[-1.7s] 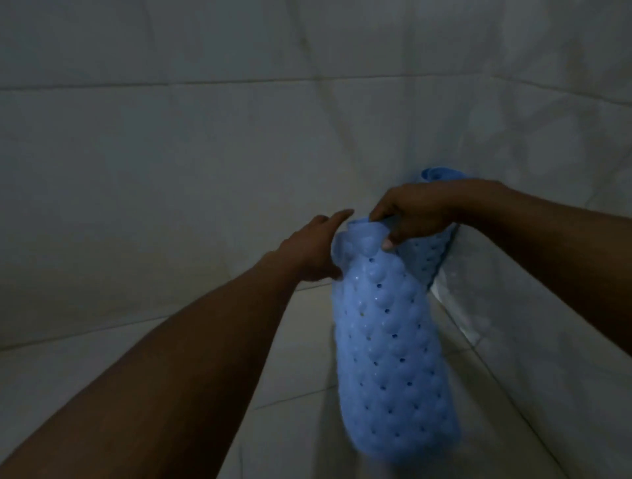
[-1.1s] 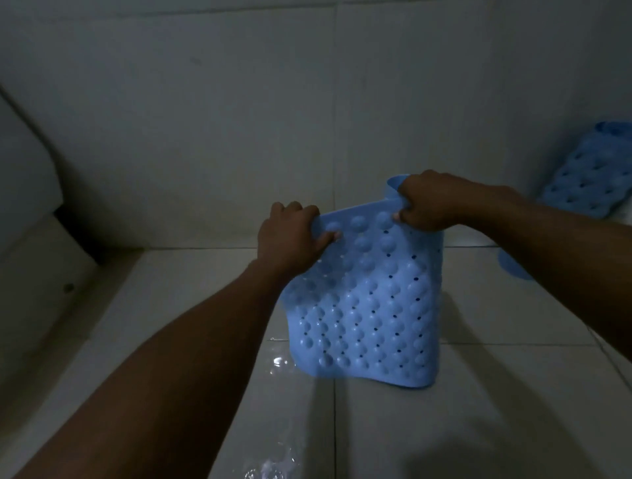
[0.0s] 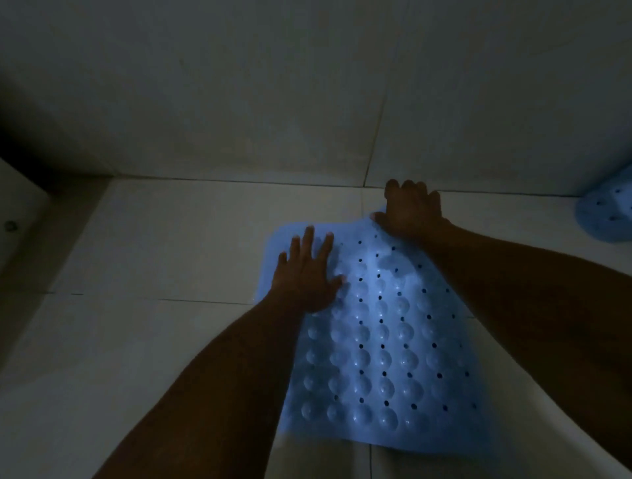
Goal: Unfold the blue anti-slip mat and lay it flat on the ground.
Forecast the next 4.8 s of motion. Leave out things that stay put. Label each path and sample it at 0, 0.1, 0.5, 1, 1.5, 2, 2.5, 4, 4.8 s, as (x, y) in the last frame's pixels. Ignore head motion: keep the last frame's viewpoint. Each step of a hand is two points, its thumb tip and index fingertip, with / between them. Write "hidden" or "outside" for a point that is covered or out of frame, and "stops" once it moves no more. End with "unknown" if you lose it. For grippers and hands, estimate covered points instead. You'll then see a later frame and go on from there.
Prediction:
blue anti-slip mat: (375, 336) (374, 336) (361, 323) (355, 329) (361, 326) (367, 329) (393, 327) (387, 340) (382, 343)
left hand: (344, 272)/(328, 230) (351, 292)/(331, 253) (333, 296)/(314, 252) (305, 308)/(283, 262) (347, 336)/(330, 280) (345, 338)/(329, 279) (346, 338)/(330, 278) (336, 358)/(309, 302) (298, 303)/(274, 267)
right hand: (374, 214)/(392, 193) (375, 215)/(390, 199) (408, 232)/(441, 246) (388, 255)/(446, 238) (421, 265)/(468, 258) (437, 252)/(458, 262) (432, 310)/(471, 286) (423, 350)/(457, 313) (384, 326)/(402, 292)

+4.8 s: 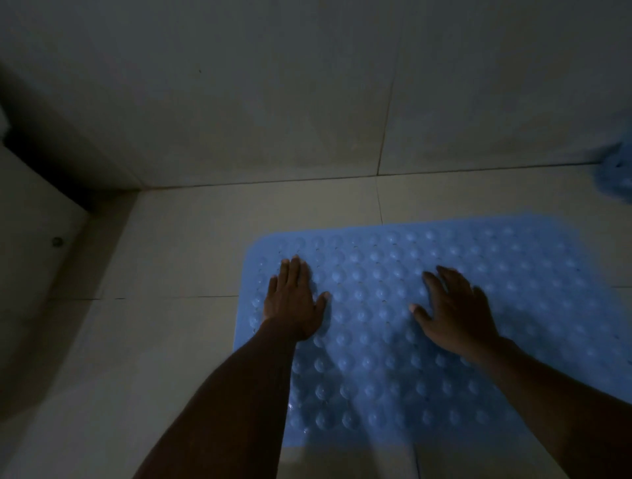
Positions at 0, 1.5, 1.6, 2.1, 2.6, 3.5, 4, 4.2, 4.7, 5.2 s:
left hand: (326, 288)/(300, 257) (318, 241)/(298, 214) (317, 241)/(298, 214) (317, 206)/(299, 186) (343, 215)/(320, 195) (384, 259)/(366, 231) (408, 260)/(389, 229) (406, 260)/(387, 231) (438, 262)/(418, 231) (469, 278)/(450, 243)
right hand: (412, 303)/(427, 271) (330, 205)/(339, 189) (331, 213)/(342, 191) (334, 209)/(343, 189) (359, 222)/(368, 197) (422, 224)/(432, 200) (441, 225)/(451, 198) (454, 243)/(472, 217) (479, 239)/(496, 213) (485, 251)/(500, 225)

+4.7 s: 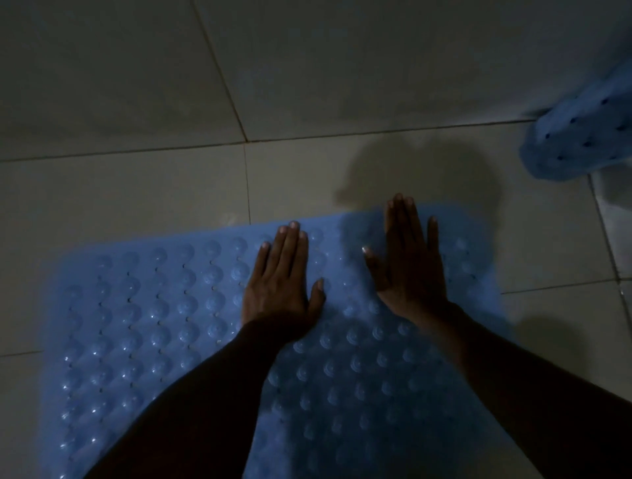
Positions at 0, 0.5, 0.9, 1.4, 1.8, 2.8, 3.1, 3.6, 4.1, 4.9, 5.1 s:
left hand: (318, 278)/(298, 233) (353, 295)/(337, 248) (351, 294)/(335, 248) (353, 297)/(335, 247) (354, 300)/(336, 248) (278, 308)/(257, 260) (272, 306)/(255, 263) (256, 307)/(236, 262) (212, 311)/(188, 266) (161, 313)/(143, 269) (124, 326)/(95, 283)
right hand: (369, 247)/(395, 205) (376, 257)/(399, 218) (398, 256)/(423, 217) (398, 260)/(423, 221) (399, 262)/(425, 222) (377, 267)/(401, 227) (327, 282)/(349, 239) (281, 273)/(300, 232) (250, 275)/(270, 232) (202, 280)/(222, 239) (204, 282)/(224, 238)

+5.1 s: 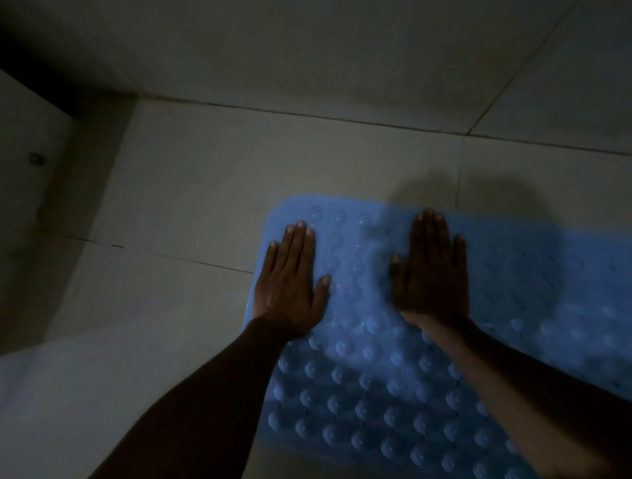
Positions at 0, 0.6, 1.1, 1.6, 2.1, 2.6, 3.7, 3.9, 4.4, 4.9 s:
left hand: (325, 273)/(307, 228) (326, 287)/(308, 243) (331, 288)/(313, 244) (359, 299)/(338, 254) (394, 308)/(380, 263) (430, 311)/(418, 265) (525, 331)/(505, 278) (525, 332)/(511, 279) (563, 343)/(537, 290) (576, 346)/(548, 291)
right hand: (400, 255)/(424, 219) (363, 283)/(384, 245) (383, 298)/(406, 258) (424, 309)/(448, 267) (450, 311)/(468, 272) (470, 320)/(483, 280) (562, 327)/(579, 287) (572, 330)/(587, 289) (603, 331)/(617, 293) outside

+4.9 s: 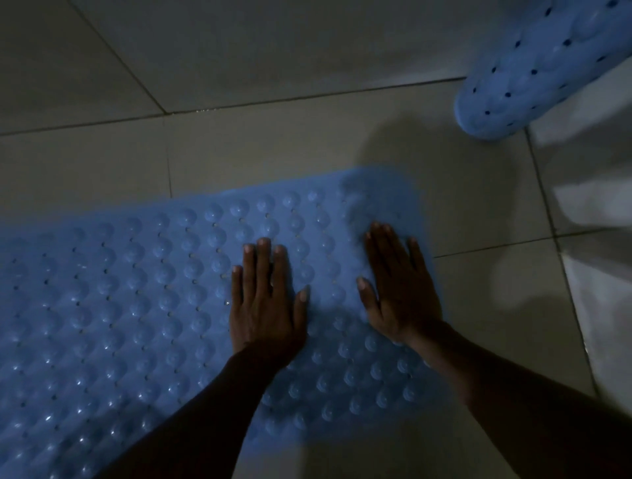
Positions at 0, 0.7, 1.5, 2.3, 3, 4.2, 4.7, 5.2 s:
left hand: (305, 287)/(277, 246) (314, 306)/(298, 259) (221, 344)/(207, 301) (157, 359)/(142, 315) (110, 359)/(87, 314) (66, 373)/(43, 330) (76, 370)/(47, 326) (80, 367)/(52, 321)
right hand: (363, 277)/(374, 233) (360, 299)/(372, 257) (272, 316)/(294, 273) (198, 334)/(216, 290) (129, 340)/(148, 292) (107, 340)/(125, 294) (110, 337)/(131, 296) (108, 339)/(130, 298)

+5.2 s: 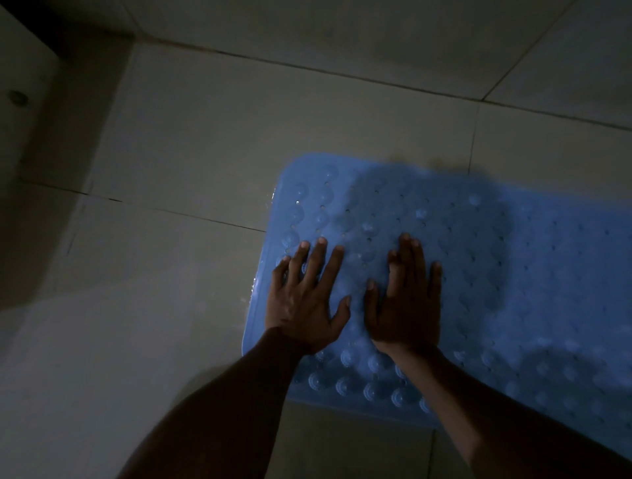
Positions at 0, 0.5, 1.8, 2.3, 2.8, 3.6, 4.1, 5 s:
left hand: (345, 294)/(331, 245) (344, 292)/(334, 243) (344, 310)/(327, 264) (352, 307)/(336, 263) (385, 317)/(367, 270) (451, 322)/(435, 276) (486, 330)/(470, 282) (577, 341)/(557, 292)
right hand: (377, 279)/(400, 250) (378, 278)/(400, 246) (377, 305)/(395, 266) (422, 315)/(439, 272) (479, 329)/(502, 288) (529, 340)/(540, 300) (576, 345)/(588, 306) (617, 349)/outside

